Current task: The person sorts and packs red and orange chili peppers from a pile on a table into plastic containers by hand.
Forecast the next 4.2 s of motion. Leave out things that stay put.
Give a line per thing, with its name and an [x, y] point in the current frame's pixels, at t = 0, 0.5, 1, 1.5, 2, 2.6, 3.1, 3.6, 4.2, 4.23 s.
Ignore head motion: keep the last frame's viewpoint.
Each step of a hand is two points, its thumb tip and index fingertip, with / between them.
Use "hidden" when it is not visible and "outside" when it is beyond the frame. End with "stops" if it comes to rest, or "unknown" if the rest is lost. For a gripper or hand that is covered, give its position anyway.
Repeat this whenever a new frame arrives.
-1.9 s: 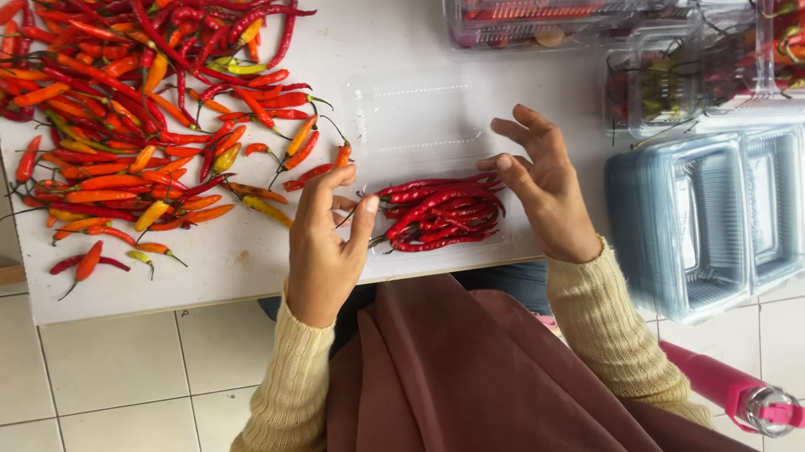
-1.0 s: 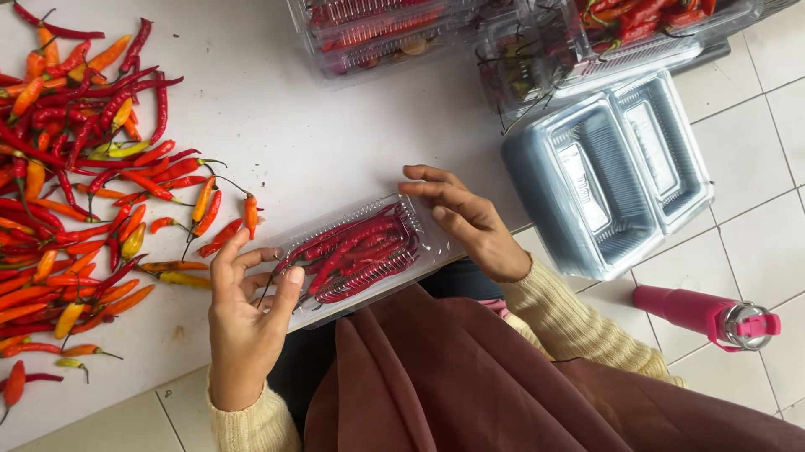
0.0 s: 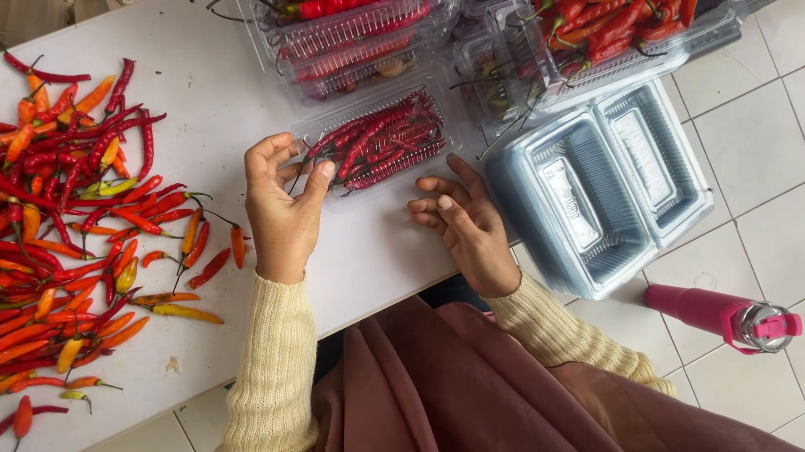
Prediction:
open clear plastic clamshell box: hidden hidden hidden hidden hidden [602, 180] [615, 186] [783, 225] [323, 366] [319, 362]
left hand: [323, 162]/[282, 140] [324, 152]/[291, 130] [275, 162]/[263, 141] [540, 258]/[533, 255] [555, 239]/[538, 240] [556, 238]/[536, 240] [553, 239]/[533, 245] [549, 249]/[526, 261] [189, 360]/[298, 335] [201, 353]/[292, 325]
right hand: [444, 202]/[448, 159] [447, 205]/[453, 162] [579, 286]/[577, 265] [557, 259]/[574, 220] [564, 254]/[575, 221] [569, 250]/[575, 230] [646, 239]/[638, 220] outside outside outside

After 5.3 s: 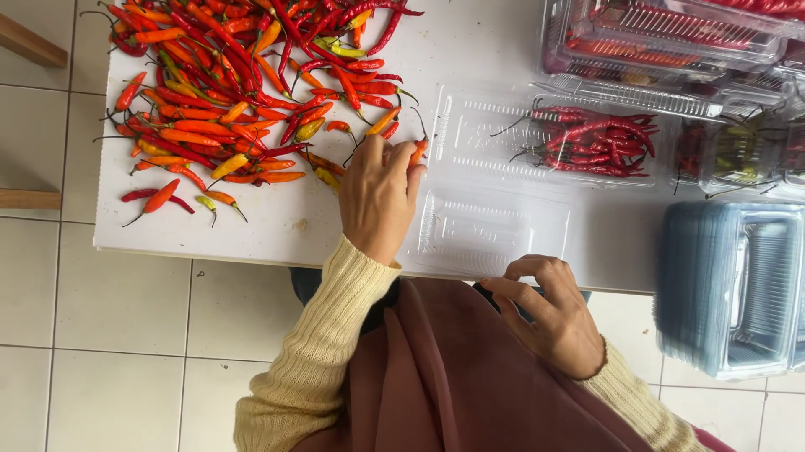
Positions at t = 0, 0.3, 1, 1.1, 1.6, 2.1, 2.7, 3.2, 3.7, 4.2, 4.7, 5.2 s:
orange chili with a long stem: [418, 152] [403, 152] [452, 215] stops
short red chili: [375, 156] [375, 156] [375, 156] [375, 156] [373, 157] [486, 234] stops
slim red chili: [389, 131] [389, 131] [389, 131] [389, 131] [389, 131] [389, 131] [378, 134] [422, 177] [480, 222] stops
yellow-orange chili: [382, 122] [382, 122] [382, 122] [382, 122] [382, 122] [382, 122] [382, 122] [382, 122] [382, 122] [389, 134] [497, 214] [497, 214]
left hand: [422, 167]/[412, 150] [406, 162]/[395, 156] [448, 201]/[434, 177] [394, 172]/[384, 154] [368, 167]/[363, 166] [450, 200]/[450, 188] [366, 149]/[360, 144] [410, 189]/[407, 185] [384, 138]/[370, 137] [385, 144]/[374, 146] [436, 185]/[426, 174] [319, 173]/[338, 173]
right hand: [501, 292]/[486, 283] [504, 286]/[491, 278] [536, 266]/[524, 259] [534, 265]/[523, 261] [530, 269]/[518, 264] [538, 270]/[525, 263] [510, 277]/[504, 265] [518, 273]/[502, 263] [533, 271]/[521, 262] [538, 271]/[526, 263] [533, 267]/[521, 262] [527, 269]/[513, 266]

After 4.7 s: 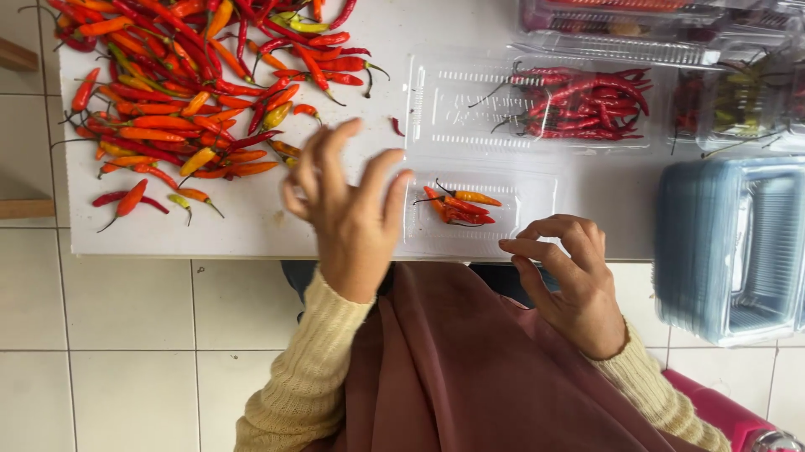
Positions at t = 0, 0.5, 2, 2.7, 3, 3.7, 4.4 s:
brownish orange chili: [284, 149] [301, 168] [461, 206] [461, 206] [461, 206] hidden hidden
red-orange chili: hidden hidden [239, 156] [239, 156] [239, 156] [234, 155] [438, 197]
plump yellow chili: [196, 161] [196, 161] [196, 161] [219, 156] [207, 161] hidden hidden
left hand: [410, 171]/[400, 160] [290, 167]/[311, 165] [237, 190]/[219, 169] [252, 187]/[236, 177] [234, 184]/[244, 168] [196, 158]/[209, 158] [244, 161]/[220, 161]
right hand: [521, 250]/[507, 246] [515, 252]/[499, 250] [546, 230]/[531, 225] outside/[414, 402] unknown

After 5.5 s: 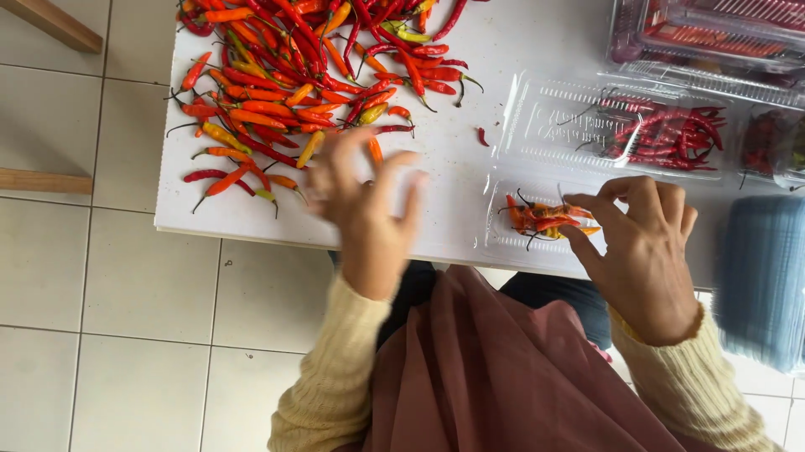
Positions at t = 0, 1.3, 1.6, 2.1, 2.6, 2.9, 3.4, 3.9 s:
plump yellow chili: [309, 148] [532, 216] [520, 227] [512, 230] hidden hidden hidden [508, 229]
orange chili: [375, 151] [375, 151] [375, 151] [375, 151] [375, 151] [341, 139] [396, 157] [582, 198]
left hand: [419, 172]/[416, 164] [523, 220]/[519, 214] [521, 235]/[521, 220] [507, 236]/[494, 223] [327, 172]/[323, 160] [278, 146]/[279, 134] [254, 120]/[266, 122] [456, 188]/[466, 180]
right hand: [565, 228]/[569, 202] [586, 220]/[604, 209] [577, 207]/[592, 198] [579, 209]/[589, 205] [421, 169]/[421, 160] [364, 122]/[365, 127] [401, 164]/[404, 157] [585, 207]/[590, 196]

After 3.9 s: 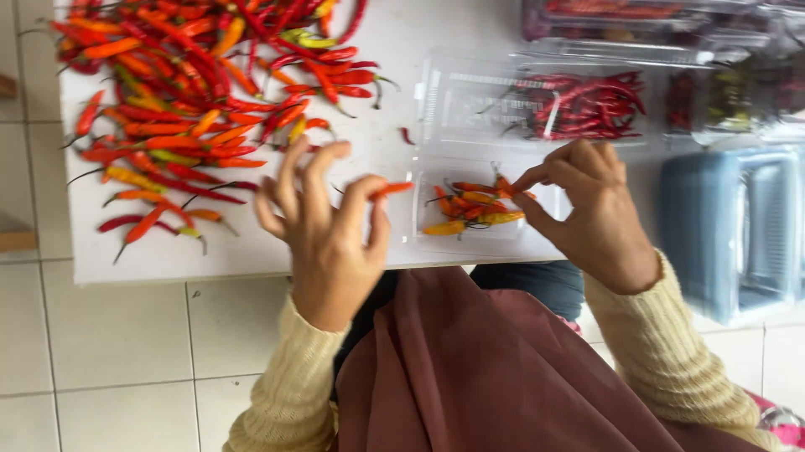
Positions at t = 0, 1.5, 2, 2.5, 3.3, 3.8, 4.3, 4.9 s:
red-orange chili: [390, 190] [501, 238] stops
slender red chili: hidden hidden [427, 154] [509, 232] stops
plump red chili: [353, 78] [353, 78] [353, 78] [353, 78] [434, 138] [517, 200] [518, 213] [525, 207]
small red chili: [352, 92] [352, 92] [352, 92] [352, 92] [352, 92] [352, 92] [352, 92] [382, 108]
left hand: [373, 202]/[378, 194] [342, 97]/[319, 105] [405, 173]/[404, 166] [492, 232]/[494, 223] [371, 83]/[380, 107] [494, 196]/[496, 192] [399, 140]/[394, 121] [387, 110]/[379, 111]
right hand: [514, 196]/[517, 184] [518, 232]/[512, 214] [557, 195]/[555, 177] [513, 240]/[521, 221] [524, 236]/[524, 214] [536, 225]/[539, 180] [523, 221]/[523, 204] [559, 205]/[559, 186]

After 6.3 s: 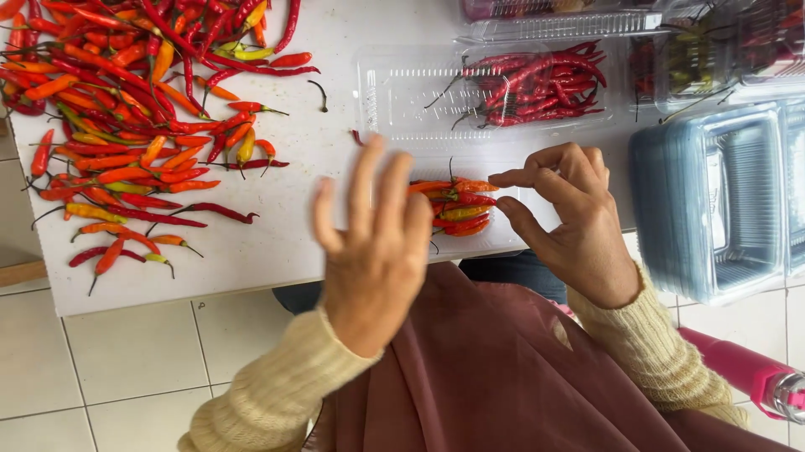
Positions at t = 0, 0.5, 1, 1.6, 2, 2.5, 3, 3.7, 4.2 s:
short bright red chili: [291, 60] [291, 60] [291, 60] [297, 95] [299, 88] [273, 89] [318, 117] hidden hidden
left hand: [409, 200]/[417, 213] [311, 113]/[312, 123] [289, 76]/[277, 68] [281, 97]/[278, 98] [277, 92]/[281, 100] [262, 108]/[260, 117] [305, 133]/[296, 143] [349, 188]/[329, 189] [155, 185]/[159, 173]
right hand: [499, 199]/[494, 180] [477, 224]/[470, 208] [475, 233]/[462, 224] [483, 227]/[472, 207] [492, 220]/[475, 204] [501, 209]/[489, 189] [513, 202]/[505, 183] [483, 208]/[474, 193] [444, 220]/[427, 207]

